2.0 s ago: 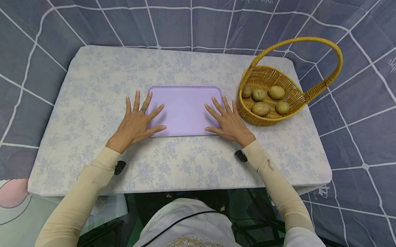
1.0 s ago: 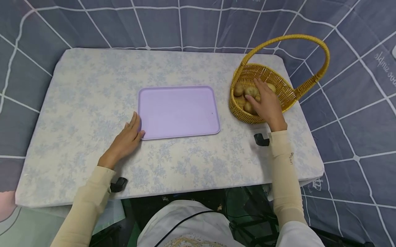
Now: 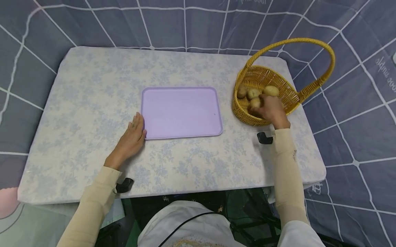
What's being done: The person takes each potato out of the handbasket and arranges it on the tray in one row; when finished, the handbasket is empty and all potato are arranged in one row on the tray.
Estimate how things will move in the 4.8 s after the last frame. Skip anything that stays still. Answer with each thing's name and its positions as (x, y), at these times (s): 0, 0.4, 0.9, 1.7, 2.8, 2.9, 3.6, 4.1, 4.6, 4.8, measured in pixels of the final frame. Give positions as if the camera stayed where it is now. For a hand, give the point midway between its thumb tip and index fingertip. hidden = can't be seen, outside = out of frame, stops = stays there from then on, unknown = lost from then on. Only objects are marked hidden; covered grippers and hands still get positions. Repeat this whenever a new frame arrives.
large oval yellow-brown potato: (256, 103) (217, 98) (205, 111) stops
round pale yellow potato: (253, 94) (253, 94) (253, 94) (253, 94) (259, 76) (246, 74) (189, 107) (188, 110) stops
right hand: (253, 102) (216, 99) (202, 111) (256, 79) (254, 73) (241, 72) (184, 106) (182, 109) (183, 109) (190, 99)

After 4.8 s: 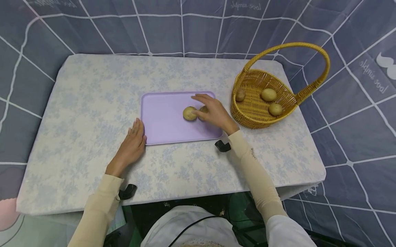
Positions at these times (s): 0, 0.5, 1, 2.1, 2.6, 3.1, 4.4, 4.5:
small darker brown potato: (240, 95) (240, 95) (240, 95) (243, 93) (266, 79) (179, 100) (176, 116) (175, 115)
right hand: (192, 104) (248, 84) (247, 71) (240, 88) (264, 78) (176, 100) (169, 116) (169, 115)

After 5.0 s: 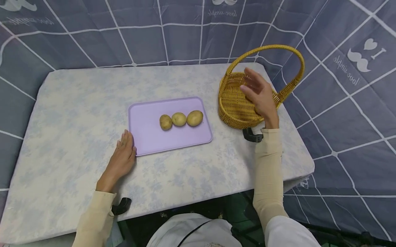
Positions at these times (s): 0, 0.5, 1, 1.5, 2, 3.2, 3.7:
smooth oval yellow potato: hidden (254, 95) (253, 95) (254, 88) (218, 75) (146, 126) (147, 126)

